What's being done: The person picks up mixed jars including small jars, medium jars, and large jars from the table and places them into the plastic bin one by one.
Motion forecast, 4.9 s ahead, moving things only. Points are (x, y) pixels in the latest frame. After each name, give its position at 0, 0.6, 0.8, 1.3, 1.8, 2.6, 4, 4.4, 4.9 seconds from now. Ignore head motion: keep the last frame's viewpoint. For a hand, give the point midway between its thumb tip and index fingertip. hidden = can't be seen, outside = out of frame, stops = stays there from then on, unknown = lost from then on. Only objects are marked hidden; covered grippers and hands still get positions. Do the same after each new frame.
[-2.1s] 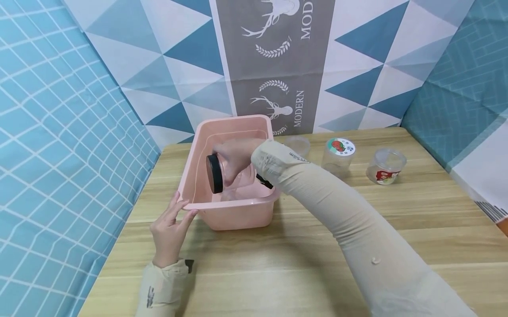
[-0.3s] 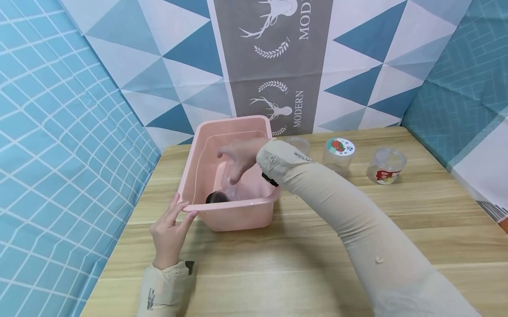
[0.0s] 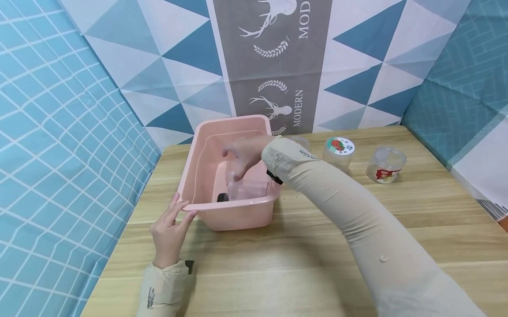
right hand: (224, 168) (242, 169) (247, 167) (262, 159) (276, 160) (311, 150) (352, 143) (353, 152) (347, 155)

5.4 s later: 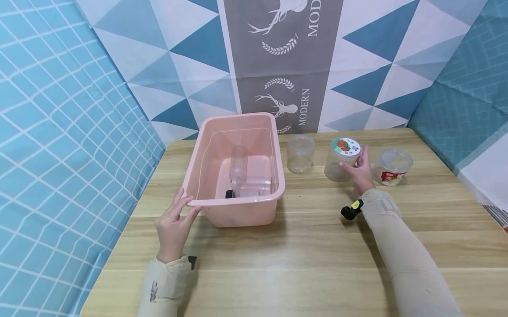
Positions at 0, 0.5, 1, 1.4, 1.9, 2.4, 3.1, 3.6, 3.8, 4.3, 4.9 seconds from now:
right hand: (353, 153) (349, 154) (347, 155) (346, 154) (345, 154) (345, 155) (343, 156) (344, 156) (345, 155) (347, 152) (341, 145)

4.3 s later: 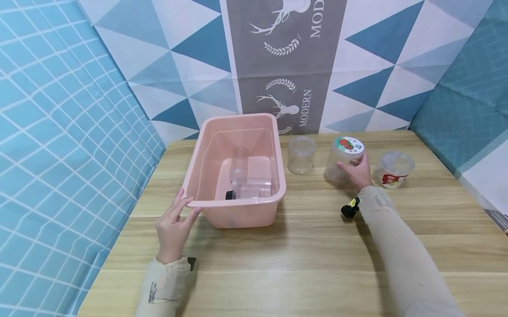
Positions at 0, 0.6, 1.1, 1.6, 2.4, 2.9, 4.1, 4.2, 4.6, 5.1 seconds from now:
clear jar with colorful printed lid: (344, 159) (341, 152) (346, 145) (348, 142) (347, 151) (344, 149) (333, 131) (332, 129) (327, 126) (309, 126)
right hand: (348, 154) (342, 147) (347, 136) (347, 132) (341, 143) (335, 141) (324, 123) (323, 122) (318, 120) (297, 121)

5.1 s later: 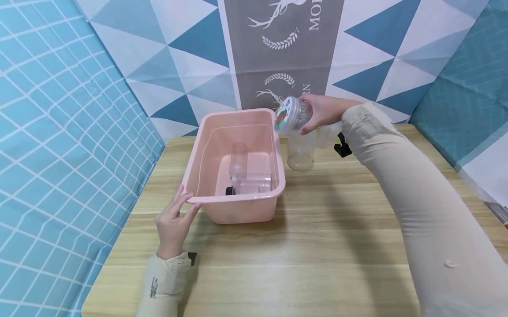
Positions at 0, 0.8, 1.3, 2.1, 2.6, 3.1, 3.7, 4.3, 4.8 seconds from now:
clear jar with colorful printed lid: (308, 122) (299, 126) (293, 127) (285, 127) (275, 128) (269, 130) (261, 131) (251, 135) (240, 138)
right hand: (296, 116) (286, 122) (280, 121) (271, 124) (262, 126) (258, 128) (249, 130) (237, 132) (225, 137)

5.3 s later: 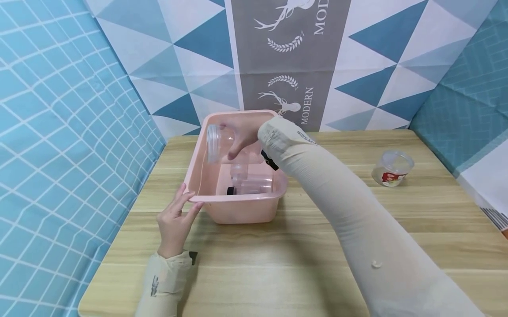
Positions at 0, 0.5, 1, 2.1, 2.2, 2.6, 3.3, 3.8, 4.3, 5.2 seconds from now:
clear jar with colorful printed lid: (234, 144) (232, 150) (238, 158) (257, 150) stops
right hand: (213, 147) (215, 149) (222, 157) (239, 138) (245, 134) (269, 131) (309, 136) (345, 138) (367, 134) (414, 149)

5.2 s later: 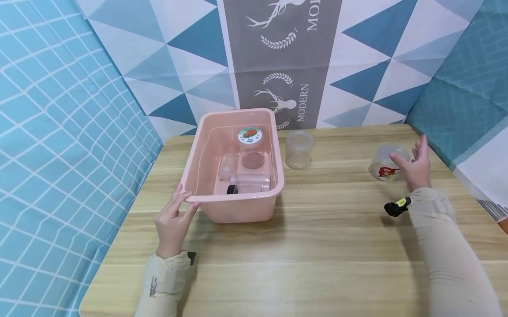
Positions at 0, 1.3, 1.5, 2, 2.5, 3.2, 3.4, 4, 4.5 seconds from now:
right hand: (409, 143) (403, 153) (402, 153) (400, 155) (396, 157) (396, 155) stops

